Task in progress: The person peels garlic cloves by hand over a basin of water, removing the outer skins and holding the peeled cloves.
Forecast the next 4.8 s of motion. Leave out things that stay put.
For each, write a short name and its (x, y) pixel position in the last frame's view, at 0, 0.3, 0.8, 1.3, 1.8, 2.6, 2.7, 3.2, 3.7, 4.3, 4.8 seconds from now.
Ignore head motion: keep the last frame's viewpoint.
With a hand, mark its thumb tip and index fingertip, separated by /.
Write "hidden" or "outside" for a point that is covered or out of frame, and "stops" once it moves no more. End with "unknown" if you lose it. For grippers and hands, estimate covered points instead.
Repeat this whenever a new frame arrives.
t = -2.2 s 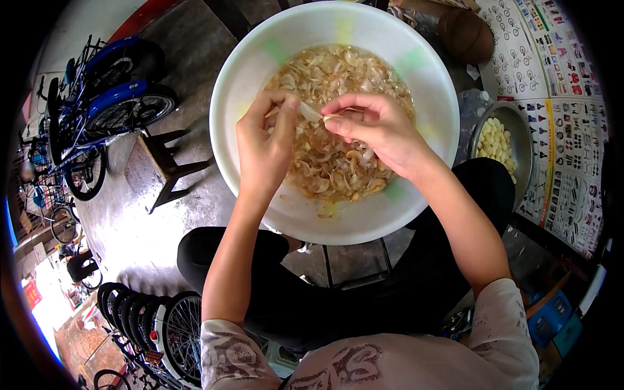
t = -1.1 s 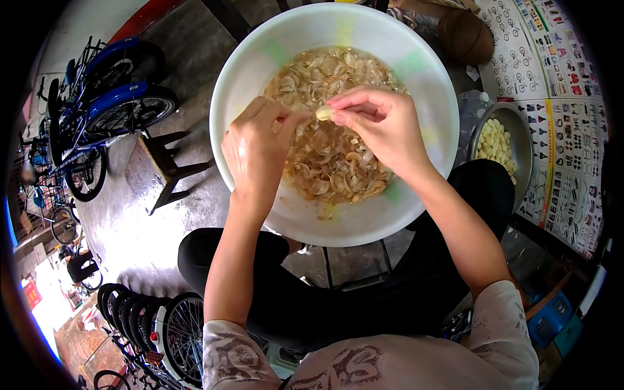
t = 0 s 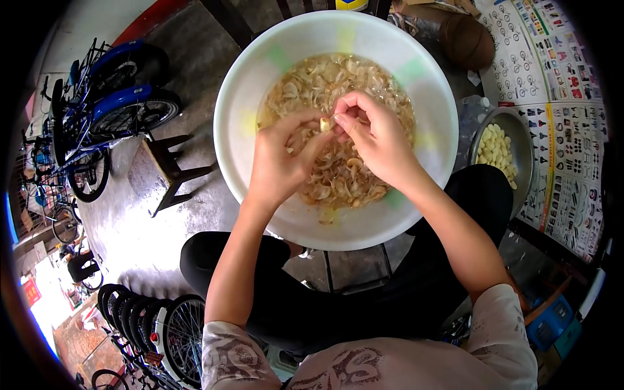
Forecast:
small garlic clove: (326, 124) (316, 118) (316, 125) (318, 127) (314, 126) hidden hidden hidden hidden (277, 127) (297, 126)
left hand: (321, 135)/(318, 120) (319, 134)/(314, 116) (316, 131)/(315, 120) (320, 132)/(318, 119) (319, 133)/(315, 120) (309, 137)/(309, 137) (306, 136)/(306, 133) (313, 129)/(311, 127) (310, 133)/(305, 138) (284, 111)/(296, 98) (262, 103)/(268, 91)
right hand: (337, 118)/(338, 115) (338, 122)/(336, 115) (327, 128)/(328, 123) (329, 127)/(323, 122) (340, 112)/(333, 112) (356, 139)/(351, 135) (356, 132)/(348, 126) (319, 131)/(312, 128) (352, 140)/(352, 140) (352, 119)/(343, 109) (353, 115)/(346, 113)

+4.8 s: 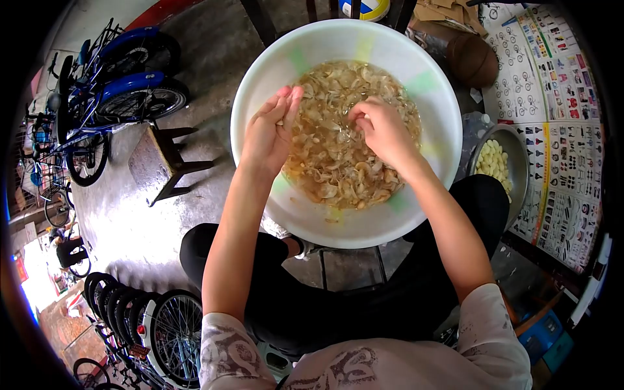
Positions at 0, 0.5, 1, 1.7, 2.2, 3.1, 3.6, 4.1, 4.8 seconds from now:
small garlic clove: (314, 124) (338, 126) (363, 128) hidden hidden hidden hidden hidden hidden
pale garlic clove: hidden hidden hidden hidden (315, 129) (335, 131) (325, 127) (332, 141) (325, 130)
left hand: (282, 99)/(287, 89) (279, 94)/(294, 94) (356, 137)/(374, 115) (294, 177)/(293, 171) (321, 137)/(320, 124) (329, 145)/(328, 107) (325, 135)/(331, 114) (341, 154)/(345, 123) (314, 136)/(317, 124)
right hand: (365, 119)/(359, 117) (363, 126)/(366, 120) (353, 110)/(340, 113) (371, 91)/(377, 120) (328, 134)/(327, 130) (335, 136)/(340, 153) (341, 141)/(341, 148) (341, 156)/(346, 164) (339, 131)/(340, 121)

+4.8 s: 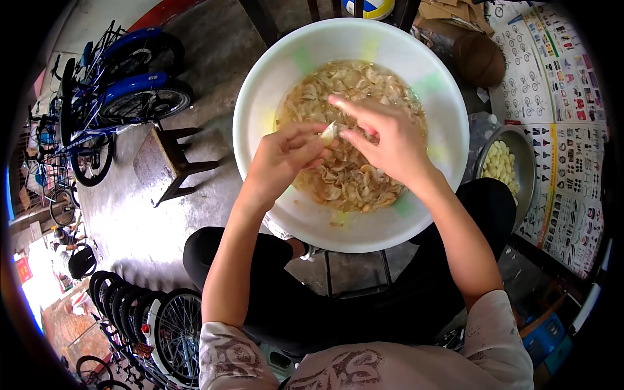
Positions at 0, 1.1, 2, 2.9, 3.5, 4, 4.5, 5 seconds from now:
pale garlic clove: (329, 134) (325, 131) (331, 129) (319, 137) hidden hidden (367, 141) hidden
handful of peeled garlic cloves: hidden (367, 133) (376, 128) hidden hidden (379, 114) (365, 138) hidden
left hand: (318, 140)/(321, 127) (325, 132)/(331, 125) (333, 133)/(330, 116) (321, 146)/(320, 131) (317, 131)/(320, 135) (300, 133)/(294, 132) (318, 114)/(322, 109) (322, 122)/(325, 112)
right hand: (343, 134)/(344, 124) (347, 141)/(347, 136) (352, 134)/(354, 137) (364, 132)/(362, 131) (366, 126)/(375, 124) (370, 115)/(367, 120) (360, 116)/(356, 126) (351, 118)/(360, 140)

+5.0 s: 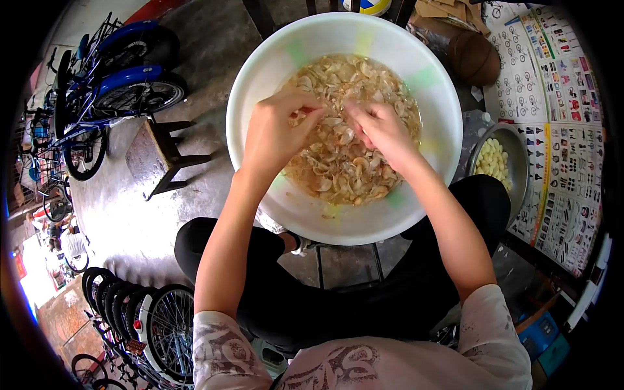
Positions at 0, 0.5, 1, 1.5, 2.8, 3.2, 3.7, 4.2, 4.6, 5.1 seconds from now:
left hand: (316, 112)/(320, 103) (318, 161)/(322, 122) (316, 161)/(328, 145) (295, 177)/(305, 135) (373, 154)/(385, 130) (361, 156)/(374, 134) (362, 158)/(375, 136) (358, 143)/(373, 127) (365, 145)/(391, 137) (366, 145)/(400, 138)
right hand: (346, 109)/(354, 132) (363, 135)/(358, 137) (389, 106)/(393, 106) (419, 86)/(413, 88) (410, 104)/(404, 96) (409, 106)/(404, 105) (406, 108)/(400, 100) (413, 111)/(405, 107) (413, 109)/(408, 104) (426, 136)/(424, 137)

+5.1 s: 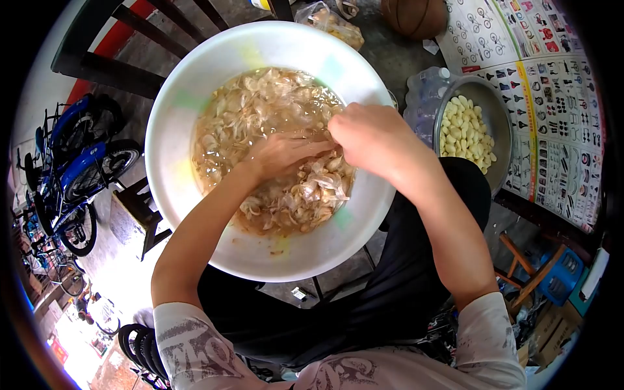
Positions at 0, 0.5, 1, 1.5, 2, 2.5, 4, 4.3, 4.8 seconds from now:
plump garlic clove: hidden hidden hidden (316, 163) (261, 169) (248, 179) (245, 179) (226, 168) (221, 156)
handful of peeled garlic cloves: hidden hidden hidden hidden hidden hidden (285, 162) (282, 125) (256, 152)
left hand: (300, 161)/(332, 143) (299, 164)/(323, 138) (297, 171)/(326, 140) (286, 178)/(304, 147) (270, 180)/(264, 156) (254, 192)/(253, 167) (255, 188)/(232, 163) (240, 180)/(224, 150) (220, 166)/(232, 156)
right hand: (351, 140)/(350, 141) (335, 168)/(334, 169) (337, 179)/(351, 172) (323, 158)/(338, 163) (276, 177)/(288, 176) (266, 179)/(274, 176) (252, 183)/(261, 177) (248, 139)/(250, 138) (233, 171)/(215, 141)

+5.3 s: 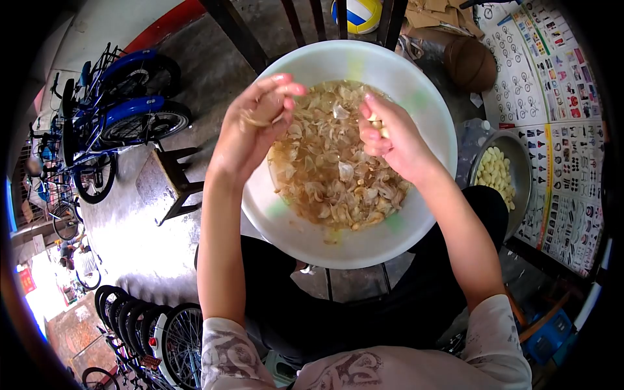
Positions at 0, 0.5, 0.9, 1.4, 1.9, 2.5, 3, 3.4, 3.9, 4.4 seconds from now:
handful of peeled garlic cloves: (378, 125) (358, 132) (369, 137) (430, 102) (440, 111) (440, 112) (440, 110) (444, 110) (443, 111) hidden
left hand: (288, 94)/(296, 81) (305, 120)/(310, 109) (305, 122)/(305, 124) (352, 146)/(375, 131) (389, 180)/(401, 159) (383, 176)/(399, 162) (389, 167)/(398, 165) (386, 165)/(397, 158) (405, 172)/(413, 159) (405, 163)/(400, 145)
right hand: (373, 97)/(363, 117) (365, 105)/(346, 115) (356, 113)/(349, 124) (429, 67)/(413, 84) (438, 76)/(421, 92) (437, 77)/(418, 91) (438, 76)/(418, 88) (443, 76)/(424, 87) (441, 76)/(422, 88) (412, 90)/(405, 109)

